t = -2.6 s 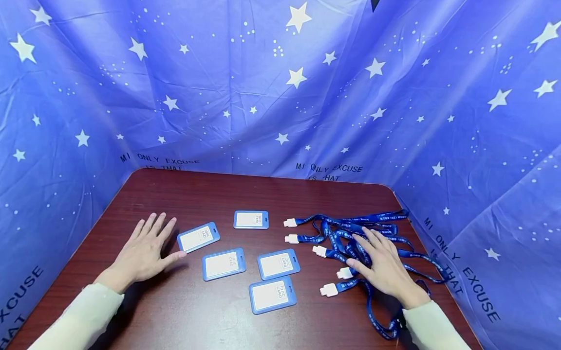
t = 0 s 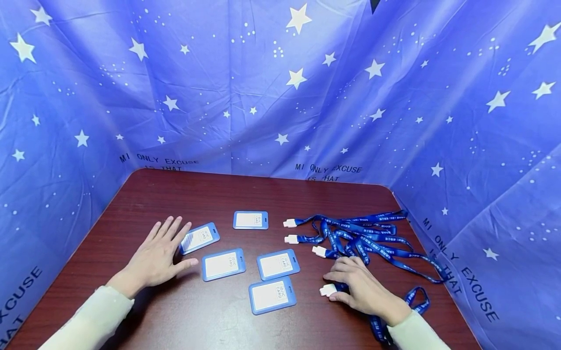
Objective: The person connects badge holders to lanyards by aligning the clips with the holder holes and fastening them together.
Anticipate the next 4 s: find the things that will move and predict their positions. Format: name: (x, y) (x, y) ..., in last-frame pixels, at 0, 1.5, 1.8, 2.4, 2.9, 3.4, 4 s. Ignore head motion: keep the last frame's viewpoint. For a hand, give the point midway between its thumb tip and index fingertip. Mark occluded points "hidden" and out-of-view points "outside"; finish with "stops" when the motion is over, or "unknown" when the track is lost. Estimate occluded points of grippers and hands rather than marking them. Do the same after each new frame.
left hand: (199, 243) (223, 258) (229, 263) (243, 274) (251, 282) (259, 290) (262, 301)

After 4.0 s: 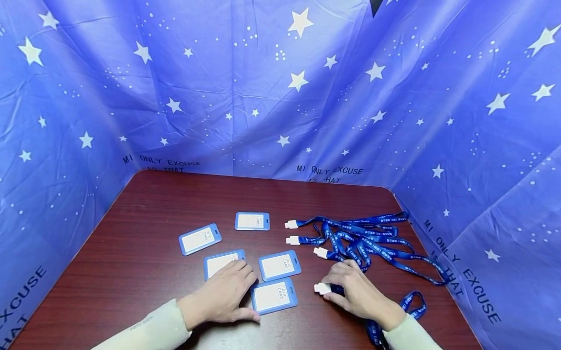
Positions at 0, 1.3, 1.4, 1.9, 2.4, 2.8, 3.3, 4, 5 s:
blue lanyard with white clip: (324, 289) (323, 289) (323, 289) (321, 290) (319, 290) (318, 291) (316, 293) (312, 293) (308, 295)
right hand: (329, 293) (328, 293) (328, 294) (326, 294) (324, 295) (324, 296) (320, 297) (316, 298) (313, 300)

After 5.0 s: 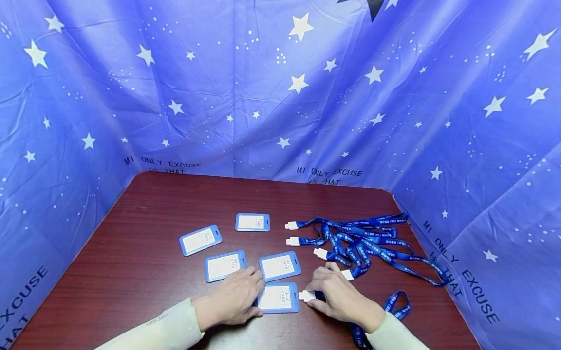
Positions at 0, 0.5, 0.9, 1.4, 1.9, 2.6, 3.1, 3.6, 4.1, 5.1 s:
left hand: (270, 302) (271, 303) (271, 302) (271, 302) (272, 302) (271, 301) (271, 302) (272, 301) (271, 297) (270, 280)
right hand: (313, 300) (311, 301) (311, 301) (310, 302) (309, 302) (309, 302) (309, 302) (309, 302) (309, 301) (322, 289)

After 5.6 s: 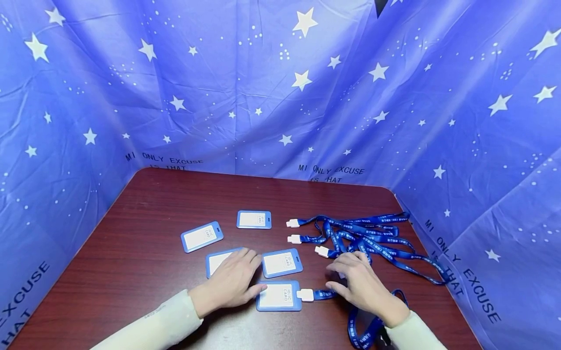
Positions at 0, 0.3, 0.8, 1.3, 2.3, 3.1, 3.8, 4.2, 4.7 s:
blue lanyard with white clip: (347, 273) (347, 273) (347, 273) (345, 274) (338, 273) (331, 272) stops
left hand: (271, 274) (271, 272) (270, 271) (270, 271) (273, 267) (278, 264) stops
right hand: (333, 278) (342, 275) (353, 274) (354, 275) (346, 274) (339, 273) stops

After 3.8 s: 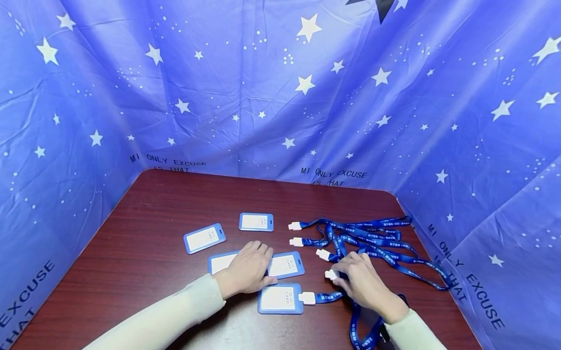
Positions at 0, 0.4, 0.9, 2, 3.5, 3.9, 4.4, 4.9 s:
blue lanyard with white clip: (331, 274) (331, 274) (330, 274) (322, 272) (317, 269) (314, 270) stops
right hand: (339, 276) (338, 275) (338, 275) (330, 273) (326, 271) (324, 271) stops

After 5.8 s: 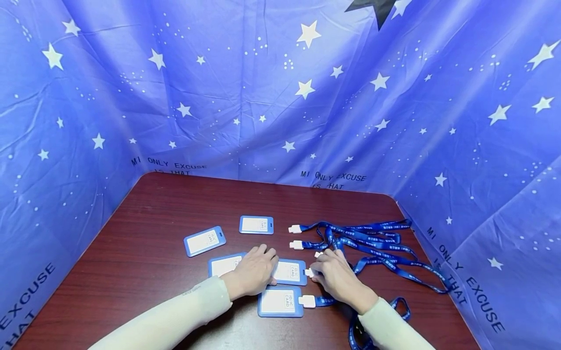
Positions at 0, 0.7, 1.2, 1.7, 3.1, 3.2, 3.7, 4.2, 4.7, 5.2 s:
left hand: (283, 274) (284, 274) (284, 274) (283, 274) (283, 269) (281, 268) (274, 264) (268, 263) (263, 263) (259, 263)
right hand: (320, 277) (318, 278) (318, 277) (317, 275) (317, 276) (317, 275) (318, 274) (322, 270) (326, 265) (330, 260)

